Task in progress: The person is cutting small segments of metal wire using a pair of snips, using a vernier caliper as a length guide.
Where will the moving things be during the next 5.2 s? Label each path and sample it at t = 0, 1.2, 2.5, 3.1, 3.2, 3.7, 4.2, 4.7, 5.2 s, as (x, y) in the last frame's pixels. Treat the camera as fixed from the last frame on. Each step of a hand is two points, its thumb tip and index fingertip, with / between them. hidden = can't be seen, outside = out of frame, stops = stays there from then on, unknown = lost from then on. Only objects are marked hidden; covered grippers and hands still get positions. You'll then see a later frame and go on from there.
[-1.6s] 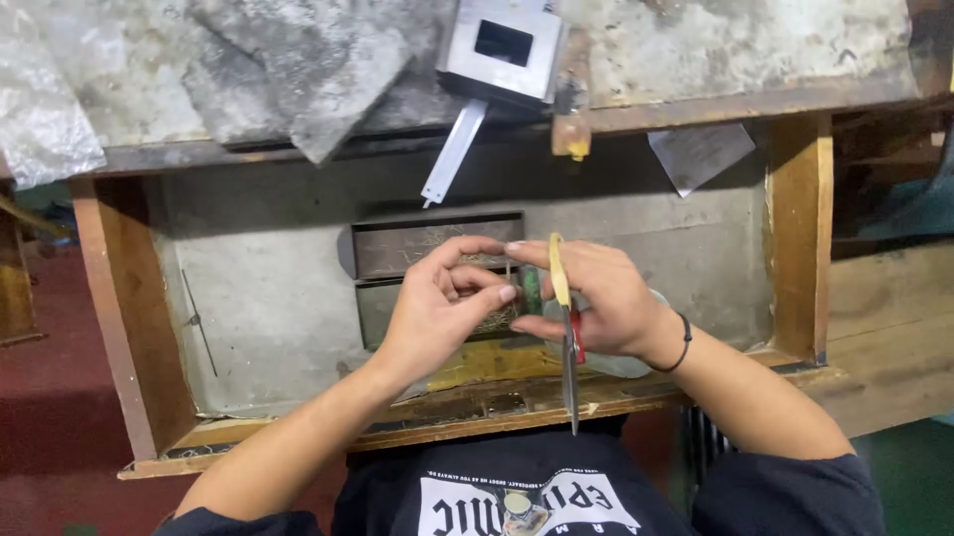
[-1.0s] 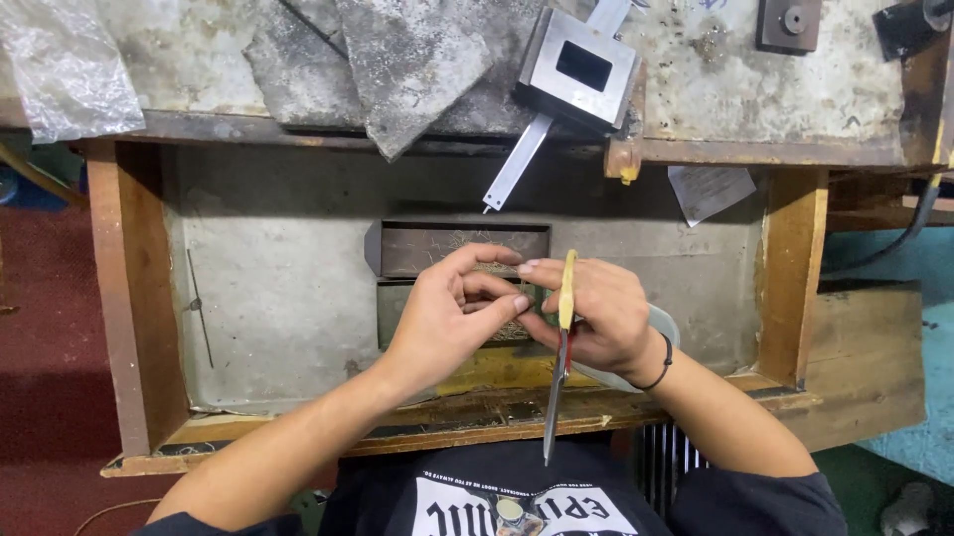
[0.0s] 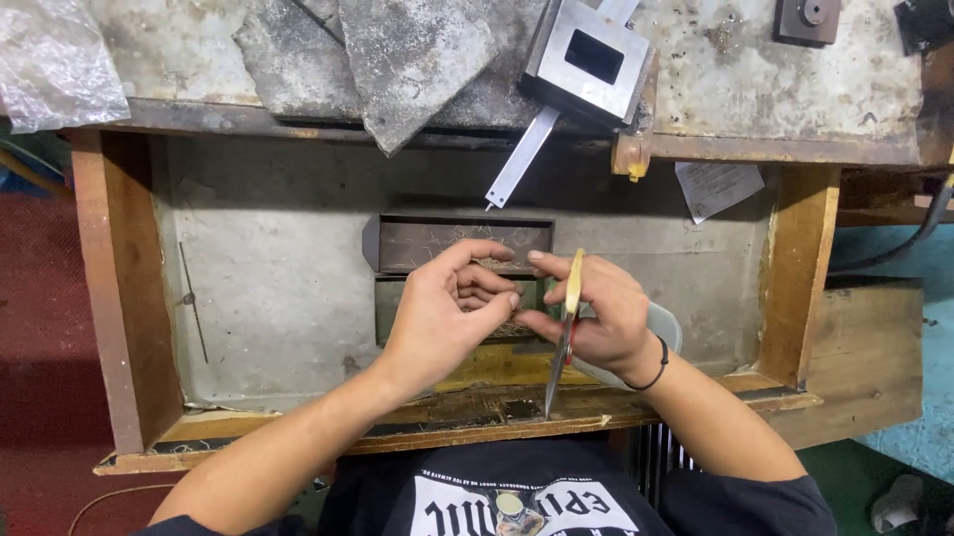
snips with red and yellow handles: (565, 331) (555, 345) (598, 258) (572, 206) (569, 204) (626, 233) (626, 238) (626, 236) (619, 235)
small bunch of thin wires: (517, 290) (520, 288) (528, 288) (493, 251) (491, 250) (485, 231) (486, 219) stops
left hand: (511, 300)/(513, 255) (519, 300)/(518, 295) (519, 296)/(519, 289) (488, 262)/(483, 268) (483, 260)/(479, 266) (480, 242)/(471, 254) (479, 231)/(470, 243) (484, 228)/(475, 239) (485, 229)/(477, 234)
right hand: (518, 309)/(552, 304) (519, 300)/(545, 308) (534, 275)/(559, 271) (505, 237)/(532, 228) (499, 236)/(527, 227) (567, 255)/(584, 250) (572, 253)/(593, 247) (574, 251)/(593, 244) (570, 251)/(583, 238)

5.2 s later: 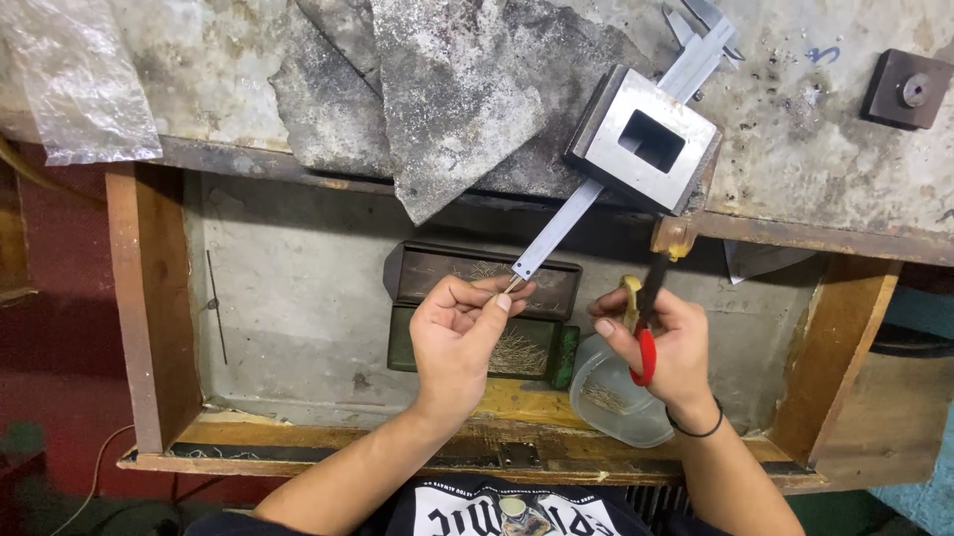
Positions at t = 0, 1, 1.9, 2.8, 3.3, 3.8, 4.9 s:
snips with red and yellow handles: (645, 313) (625, 316) (584, 344) (576, 336) (576, 338) (574, 365) (622, 337)
small bunch of thin wires: (511, 287) (510, 287) (511, 288) (507, 289) (509, 290) (504, 329) hidden
left hand: (506, 299)/(497, 302) (506, 297)/(496, 302) (506, 298)/(496, 301) (507, 299)/(498, 300) (508, 299)/(500, 300) (505, 335)/(493, 341) (492, 380)/(494, 371)
right hand: (592, 320)/(607, 307) (599, 326)/(626, 320) (566, 374)/(583, 366) (555, 368)/(574, 356) (555, 365)/(574, 361) (559, 388)/(592, 391) (636, 364)/(652, 341)

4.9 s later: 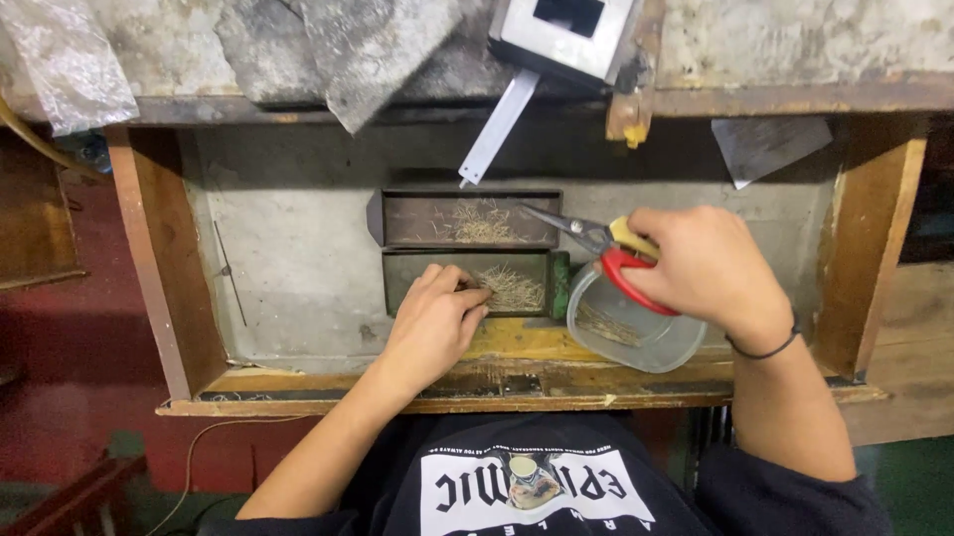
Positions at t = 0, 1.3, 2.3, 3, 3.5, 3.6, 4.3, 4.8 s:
snips with red and yellow handles: (608, 246) (635, 201) (640, 197) (641, 196) (636, 196) (636, 197) (628, 216) (580, 267)
small bunch of thin wires: hidden hidden hidden hidden hidden hidden (626, 303) (539, 265)
left hand: (481, 306)/(485, 300) (598, 327)/(596, 333) (590, 325)/(593, 334) (592, 322)/(597, 334) (615, 331)/(623, 335) (621, 334)/(612, 337) (629, 308)/(627, 307) (531, 256)/(541, 255)
right hand: (624, 270)/(641, 247) (671, 227)/(696, 228) (674, 221)/(701, 225) (670, 219)/(704, 223) (672, 220)/(695, 219) (672, 221)/(692, 217) (671, 238)/(688, 233) (537, 286)/(559, 270)

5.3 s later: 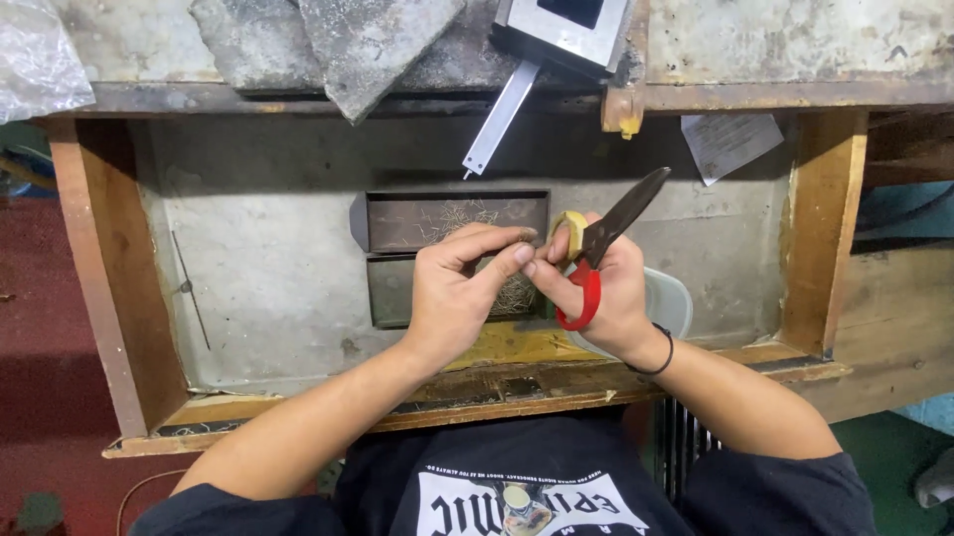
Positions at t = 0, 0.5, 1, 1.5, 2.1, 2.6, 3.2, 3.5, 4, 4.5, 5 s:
snips with red and yellow handles: (592, 247) (571, 289) (565, 312) (552, 309) (561, 312) (571, 312) (552, 306) stops
left hand: (527, 248)/(531, 233) (525, 246)/(537, 236) (537, 248)/(547, 237) (532, 246)/(548, 236) (543, 260)/(542, 233) (533, 258)/(525, 243) (526, 247)/(539, 234) (529, 248)/(541, 240) (526, 256)/(528, 238) (527, 250)/(532, 239) (530, 259)/(532, 252)

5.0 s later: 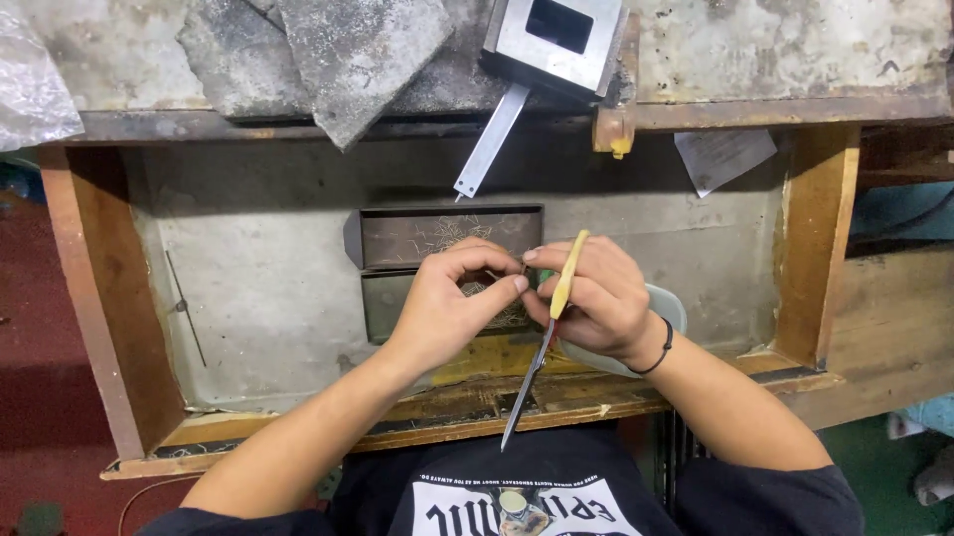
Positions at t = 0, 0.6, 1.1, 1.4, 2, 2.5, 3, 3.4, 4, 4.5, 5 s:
snips with red and yellow handles: (550, 331) (585, 259) (594, 251) (601, 245) (584, 257) (559, 325) (557, 334) (556, 338) (582, 273) (597, 254) (590, 253)
right hand: (523, 280)/(540, 293) (526, 273)/(551, 260) (533, 265)/(555, 254) (536, 261)/(561, 251) (524, 278)/(544, 265) (518, 294)/(550, 292) (518, 289)/(544, 296) (522, 290)/(543, 302) (529, 275)/(554, 268) (535, 267)/(559, 259) (534, 267)/(557, 259)

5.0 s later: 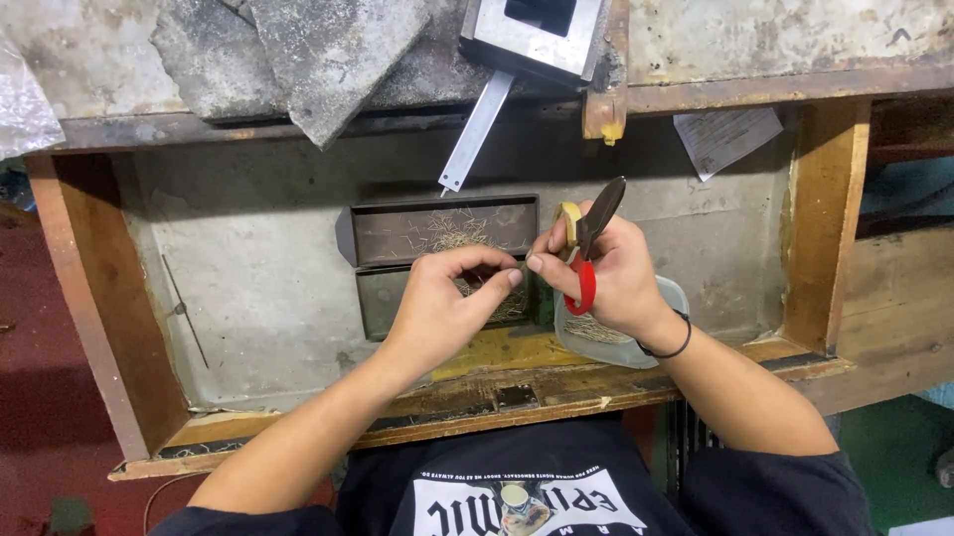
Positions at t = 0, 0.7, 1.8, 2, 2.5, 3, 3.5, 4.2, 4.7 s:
snips with red and yellow handles: (583, 244) (579, 244) (522, 234) (515, 215) (554, 227) (558, 206) (532, 232) (597, 204) (588, 202)
small bunch of thin wires: (522, 265) (517, 265) (464, 259) (453, 246) (443, 219) (480, 242) (477, 257) (447, 221) (452, 203)
left hand: (513, 275)/(520, 271) (511, 270)/(516, 272) (464, 266)/(461, 264) (448, 259)/(448, 261) (445, 235)/(440, 242) (475, 256)/(465, 262) (480, 267)/(475, 268) (448, 233)/(441, 242) (453, 215)/(448, 222)
right hand: (525, 260)/(549, 251) (518, 265)/(542, 254) (471, 252)/(491, 239) (457, 241)/(479, 223) (514, 238)/(529, 224) (495, 250)/(523, 230) (483, 254)/(503, 239) (578, 221)/(619, 198) (567, 223)/(605, 196)

